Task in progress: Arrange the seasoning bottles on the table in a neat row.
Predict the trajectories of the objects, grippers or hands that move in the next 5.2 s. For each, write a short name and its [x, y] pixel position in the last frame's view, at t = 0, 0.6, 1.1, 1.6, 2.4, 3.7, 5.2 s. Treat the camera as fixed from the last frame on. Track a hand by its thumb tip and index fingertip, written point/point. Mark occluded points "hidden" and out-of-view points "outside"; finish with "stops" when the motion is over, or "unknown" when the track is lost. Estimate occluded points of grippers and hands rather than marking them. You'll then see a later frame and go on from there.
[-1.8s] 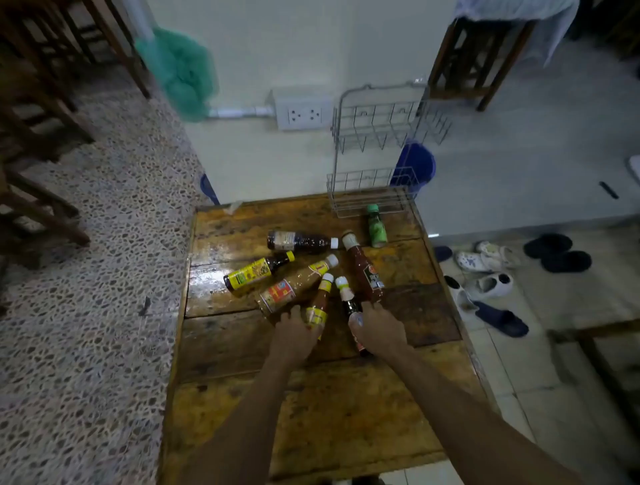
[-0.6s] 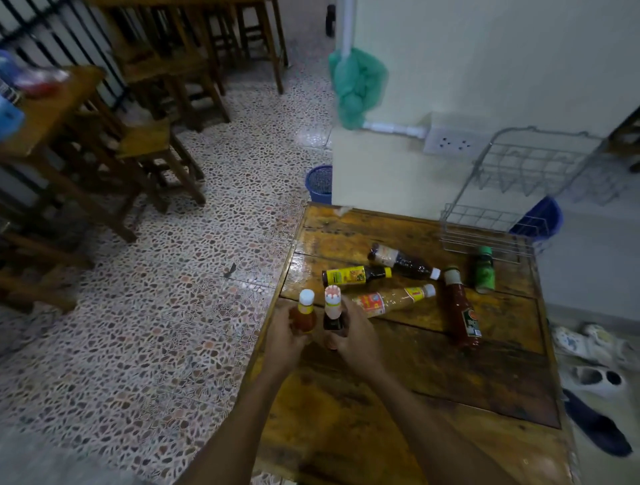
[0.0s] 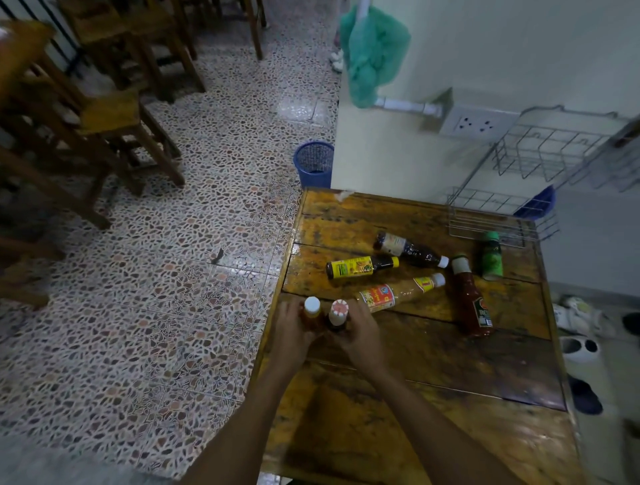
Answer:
tall tan sauce bottle with white cap: [396, 293] [396, 293] [403, 292] [410, 319] [314, 379] [302, 337] [302, 337]
red sauce bottle with gold cap: [471, 299] [471, 299] [471, 297] [467, 306] [343, 355] [330, 355] [330, 355]
dark bottle with yellow cap and label: [359, 266] [359, 266] [359, 266] [359, 266] [359, 266] [359, 266] [384, 300]
dark brown sauce bottle with white cap: [409, 250] [409, 250] [409, 250] [409, 250] [409, 250] [409, 250] [434, 287]
left hand: [322, 334]/[311, 307] [354, 383]/[325, 364] [419, 305]/[405, 279] [419, 333]/[401, 309] [327, 382]/[311, 364] [341, 393]/[317, 369] [385, 309]/[383, 289]
right hand: [330, 333]/[337, 310] [412, 329]/[421, 311] [466, 296]/[485, 286] [459, 312]/[474, 304] [340, 385]/[346, 349] [363, 375]/[374, 339] [428, 280]/[431, 258]

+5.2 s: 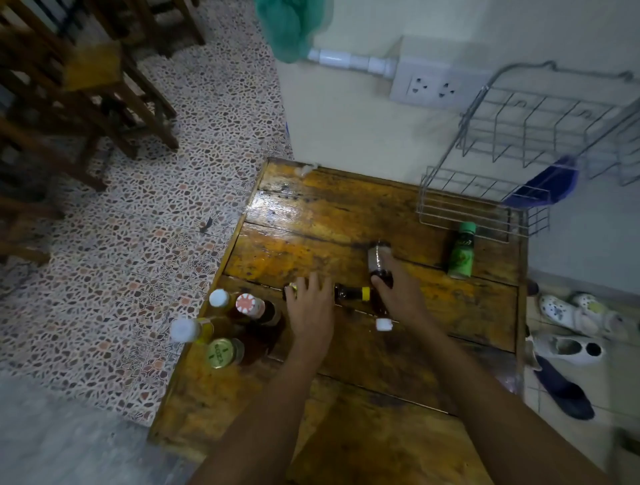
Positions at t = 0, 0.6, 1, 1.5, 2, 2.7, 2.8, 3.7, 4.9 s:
dark bottle with yellow cap and label: [325, 292] [295, 368] [274, 363] [276, 356] stops
dark brown sauce bottle with white cap: [381, 283] [325, 343] [288, 328] stops
small green bottle with green cap: [462, 251] [462, 251] [462, 251] [462, 251] [462, 251] [461, 250] [460, 249] [320, 348] [325, 400]
left hand: [325, 302]/[326, 281] [311, 376]/[288, 357] [292, 365]/[266, 350] [293, 361]/[265, 356] [349, 378]/[328, 369] [393, 333]/[381, 301] [392, 335]/[381, 303] [335, 438]/[314, 404] [330, 423]/[336, 394]
right hand: [374, 276]/[383, 250] [319, 333]/[316, 335] [287, 317]/[288, 334] [288, 300]/[295, 319] [389, 294]/[394, 302] [449, 251]/[471, 244] [446, 252]/[471, 244] [311, 362]/[316, 338] [324, 407]/[340, 384]

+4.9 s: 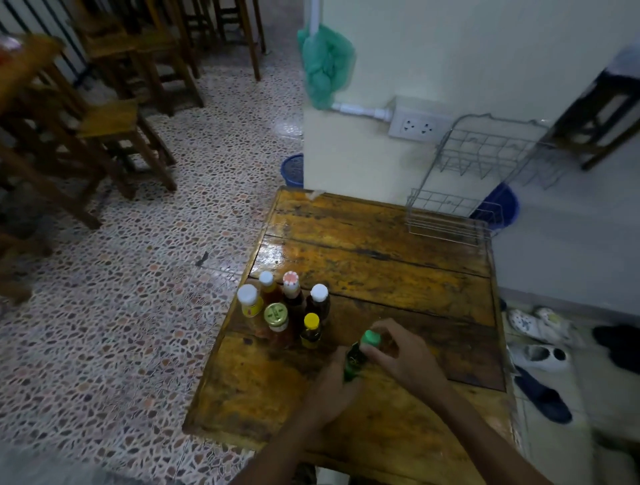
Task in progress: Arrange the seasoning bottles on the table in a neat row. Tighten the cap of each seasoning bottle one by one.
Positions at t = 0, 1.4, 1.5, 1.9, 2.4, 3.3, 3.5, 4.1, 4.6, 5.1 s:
small green bottle with green cap: [358, 356] [381, 374] [382, 371] [381, 388] [387, 385] [477, 350] [500, 310] [489, 297] stops
left hand: [362, 379]/[365, 355] [376, 396]/[377, 377] [374, 392]/[373, 374] [359, 395]/[367, 374] [381, 405]/[387, 382] [470, 371]/[461, 341] [493, 320]/[492, 296] [494, 302]/[491, 287] [483, 315]/[466, 285] [359, 350]/[340, 353]
right hand: [364, 347]/[373, 334] [404, 354]/[412, 368] [405, 348]/[409, 364] [405, 379]/[401, 389] [413, 366]/[415, 383] [480, 338]/[491, 345] [500, 308]/[516, 298] [497, 301]/[502, 285] [509, 296]/[511, 287] [377, 318]/[373, 295]

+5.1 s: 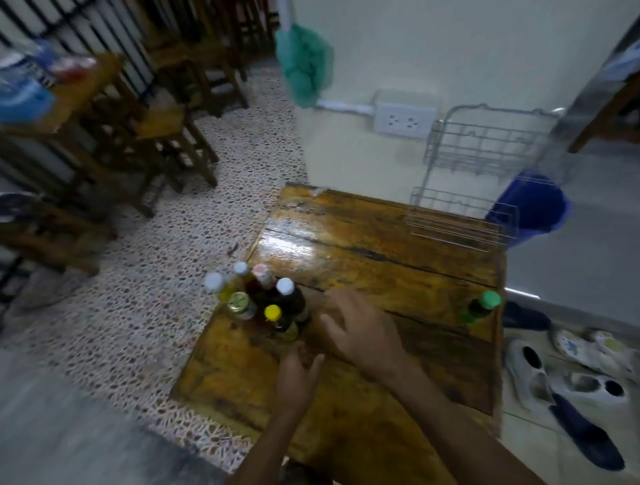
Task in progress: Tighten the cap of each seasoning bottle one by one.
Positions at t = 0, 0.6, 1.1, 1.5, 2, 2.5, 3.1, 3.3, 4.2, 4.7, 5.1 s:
dark bottle with yellow cap and label: [282, 324] [290, 329] [365, 351] [396, 367] [412, 369] [416, 380] [410, 384] [410, 382] [469, 353] [485, 332] [487, 329]
left hand: [325, 347]/[312, 348] [292, 350]/[292, 336] [378, 374]/[367, 345] [396, 376]/[384, 354] [407, 382]/[395, 354] [411, 403]/[407, 373] [406, 403]/[399, 374] [404, 399]/[402, 372] [458, 373]/[451, 346] [484, 353]/[475, 333] [487, 348]/[478, 331]
right hand: [324, 315]/[327, 293] [271, 329]/[282, 318] [398, 329]/[412, 347] [448, 391]/[452, 380] [444, 366]/[458, 376] [469, 356]/[474, 386] [451, 370]/[450, 392] [461, 357]/[467, 391] [484, 342]/[502, 361] [488, 336]/[505, 319] [490, 332]/[506, 313]

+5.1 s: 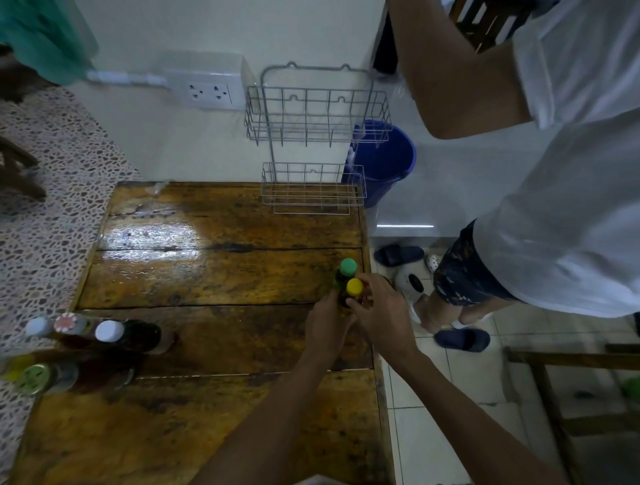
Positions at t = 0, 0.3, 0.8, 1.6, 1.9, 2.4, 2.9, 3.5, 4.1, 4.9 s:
dark brown sauce bottle with white cap: [138, 336] [138, 336] [138, 336] [178, 354] [218, 367] [243, 388] [257, 388] [275, 379] [276, 383] [353, 337]
left hand: [355, 313]/[345, 299] [359, 324]/[345, 299] [222, 354]/[203, 343] [203, 364]/[194, 339] [220, 387]/[211, 366] [233, 403]/[231, 372] [249, 410]/[253, 384] [263, 402]/[265, 374] [259, 396]/[258, 377] [357, 349]/[352, 331]
right hand: [348, 302]/[358, 279] [351, 308]/[361, 281] [187, 330]/[189, 304] [162, 344]/[183, 340] [239, 341]/[254, 353] [265, 362]/[275, 392] [281, 379]/[298, 391] [295, 363]/[309, 374] [310, 371]/[311, 384] [351, 346]/[365, 332]

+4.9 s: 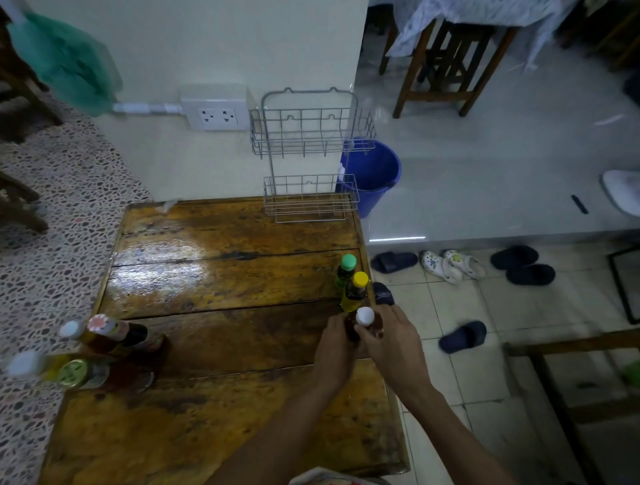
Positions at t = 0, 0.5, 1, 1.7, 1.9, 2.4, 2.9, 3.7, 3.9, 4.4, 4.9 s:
red sauce bottle with gold cap: [110, 376] [110, 376] [110, 376] [111, 381] [121, 390] [199, 370] [247, 369] [267, 371] [270, 361] [269, 368] [256, 370]
dark brown sauce bottle with white cap: [358, 325] [358, 313] stops
left hand: [362, 336]/[356, 320] [368, 320]/[353, 312] [336, 342]/[312, 315] [134, 394]/[119, 377] [128, 394]/[128, 382] [221, 381]/[203, 364] [251, 397]/[252, 364] [264, 404]/[274, 370] [269, 390]/[273, 354] [267, 398]/[258, 357] [251, 398]/[270, 370]
right hand: [357, 328]/[369, 314] [358, 315]/[366, 300] [325, 320]/[341, 294] [42, 402]/[45, 363] [50, 412]/[64, 376] [168, 341]/[198, 350] [258, 338]/[273, 342] [278, 358]/[292, 344] [287, 333]/[301, 337] [315, 357]/[312, 337] [287, 324]/[296, 332]

